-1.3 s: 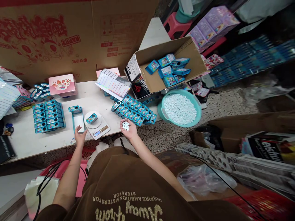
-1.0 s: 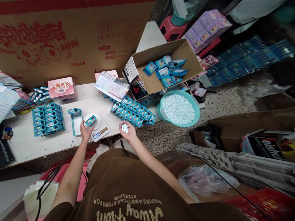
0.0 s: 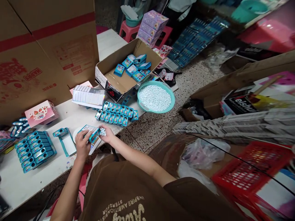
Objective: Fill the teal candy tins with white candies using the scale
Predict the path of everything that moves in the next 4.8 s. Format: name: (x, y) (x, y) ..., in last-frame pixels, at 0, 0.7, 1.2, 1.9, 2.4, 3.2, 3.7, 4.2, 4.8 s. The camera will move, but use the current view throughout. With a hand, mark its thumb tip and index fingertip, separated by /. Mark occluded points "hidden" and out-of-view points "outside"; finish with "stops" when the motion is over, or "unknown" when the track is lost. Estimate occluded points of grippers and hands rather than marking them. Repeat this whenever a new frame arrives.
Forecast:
teal candy tin: (94, 135) (78, 137) (80, 138) (80, 138) (82, 137) (92, 136) (93, 135) (94, 134) (86, 135)
handful of white candies: (103, 131) (114, 135) (113, 137) (112, 138) (110, 137) (100, 132) stops
left hand: (89, 140)/(92, 132) (82, 138)/(76, 136) (80, 149)/(71, 147) (78, 150)/(70, 149) (83, 139)/(79, 135) (86, 141)/(90, 132) (86, 140)/(91, 131) (87, 140)/(91, 131) (90, 137)/(84, 133)
right hand: (101, 125)/(100, 126) (112, 129)/(113, 129) (112, 130)/(113, 131) (110, 131)/(110, 132) (109, 131)/(108, 131) (99, 126)/(98, 126) (99, 125)/(99, 126) (100, 125)/(100, 126) (102, 125)/(102, 125)

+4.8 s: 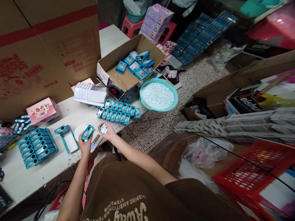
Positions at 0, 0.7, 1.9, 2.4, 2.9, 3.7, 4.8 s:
teal candy tin: (88, 133) (82, 135) stops
handful of white candies: (104, 128) (108, 133) (138, 120) (140, 120) (129, 125) (118, 132) (113, 133)
left hand: (91, 134)/(85, 130) (85, 137)/(76, 135) (113, 126)/(110, 124) (108, 130)/(107, 128) (84, 135)/(80, 135) (65, 164)/(64, 163) (114, 144)/(114, 140)
right hand: (104, 123)/(103, 123) (107, 128)/(107, 129) (135, 114)/(137, 115) (136, 114)/(138, 115) (125, 118)/(127, 120) (113, 126)/(113, 126) (109, 127)/(110, 128)

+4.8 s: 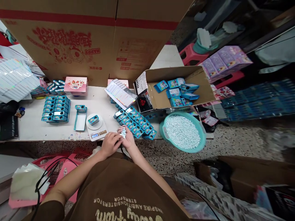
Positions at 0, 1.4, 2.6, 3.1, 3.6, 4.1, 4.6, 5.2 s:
teal candy tin: (94, 120) (94, 120) (81, 111) (81, 108) (81, 109) stops
teal candy tin: hidden hidden hidden hidden hidden (110, 111) (95, 119) (93, 119)
handful of white candies: (124, 132) (126, 133) (119, 132) (123, 131) (130, 129) (138, 128) (124, 131) (125, 135)
left hand: (121, 141)/(123, 137) (85, 138)/(77, 132) (76, 114)/(81, 109) (85, 110)/(83, 101) unknown

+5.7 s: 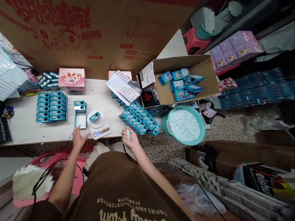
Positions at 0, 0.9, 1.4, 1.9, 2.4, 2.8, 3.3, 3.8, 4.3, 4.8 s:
handful of white candies: (128, 134) (124, 128) (102, 109) (100, 112) (99, 113) (99, 113) (101, 113) (100, 112) (100, 112) hidden
left hand: (89, 133)/(81, 125) (96, 128)/(92, 124) (95, 123)/(89, 117) (95, 128)/(89, 123) (92, 130)/(88, 126) (91, 130)/(87, 126) (91, 130)/(87, 126) (90, 130)/(87, 127) (88, 130)/(85, 127) (87, 131)/(85, 128)
right hand: (126, 128)/(128, 129) (123, 122)/(125, 124) (103, 102)/(101, 106) (102, 105)/(100, 110) (102, 106)/(100, 111) (102, 106)/(100, 111) (104, 105)/(102, 111) (103, 105)/(100, 110) (102, 107)/(100, 111) (102, 109)/(99, 113)

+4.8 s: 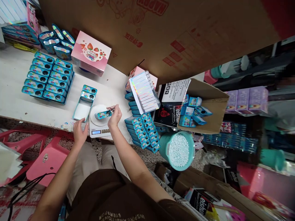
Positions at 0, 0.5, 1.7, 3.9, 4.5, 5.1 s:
teal candy tin: (103, 114) (103, 114) (103, 114) (150, 141) (142, 142) (138, 134)
left hand: (87, 124)/(85, 119) (87, 125)/(85, 120) (79, 131)/(76, 126) (136, 138)/(149, 133) (130, 138)/(143, 133) (126, 133)/(136, 126)
right hand: (118, 105)/(112, 109) (117, 105)/(111, 109) (135, 127)/(130, 124) (153, 129)/(148, 127) unknown

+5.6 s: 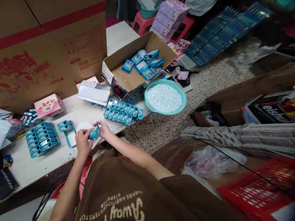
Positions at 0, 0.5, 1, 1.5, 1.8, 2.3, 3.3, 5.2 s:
teal candy tin: (94, 133) (96, 132) (96, 132) (93, 130) (85, 129) (82, 129) (83, 129) (98, 130)
handful of white candies: (99, 126) (100, 125) (100, 126) (102, 126) (107, 126) (119, 133) (122, 133) hidden
left hand: (90, 137)/(92, 128) (92, 137)/(95, 129) (91, 136)/(95, 128) (92, 133)/(91, 127) (89, 132)/(83, 128) (86, 129)/(80, 127) (118, 149)/(117, 147) (97, 133)/(100, 127)
right hand: (99, 120)/(98, 121) (99, 121)/(98, 122) (100, 120)/(99, 122) (102, 120)/(101, 121) (106, 121)/(107, 123) (117, 127)/(118, 130) (118, 128)/(117, 130) unknown

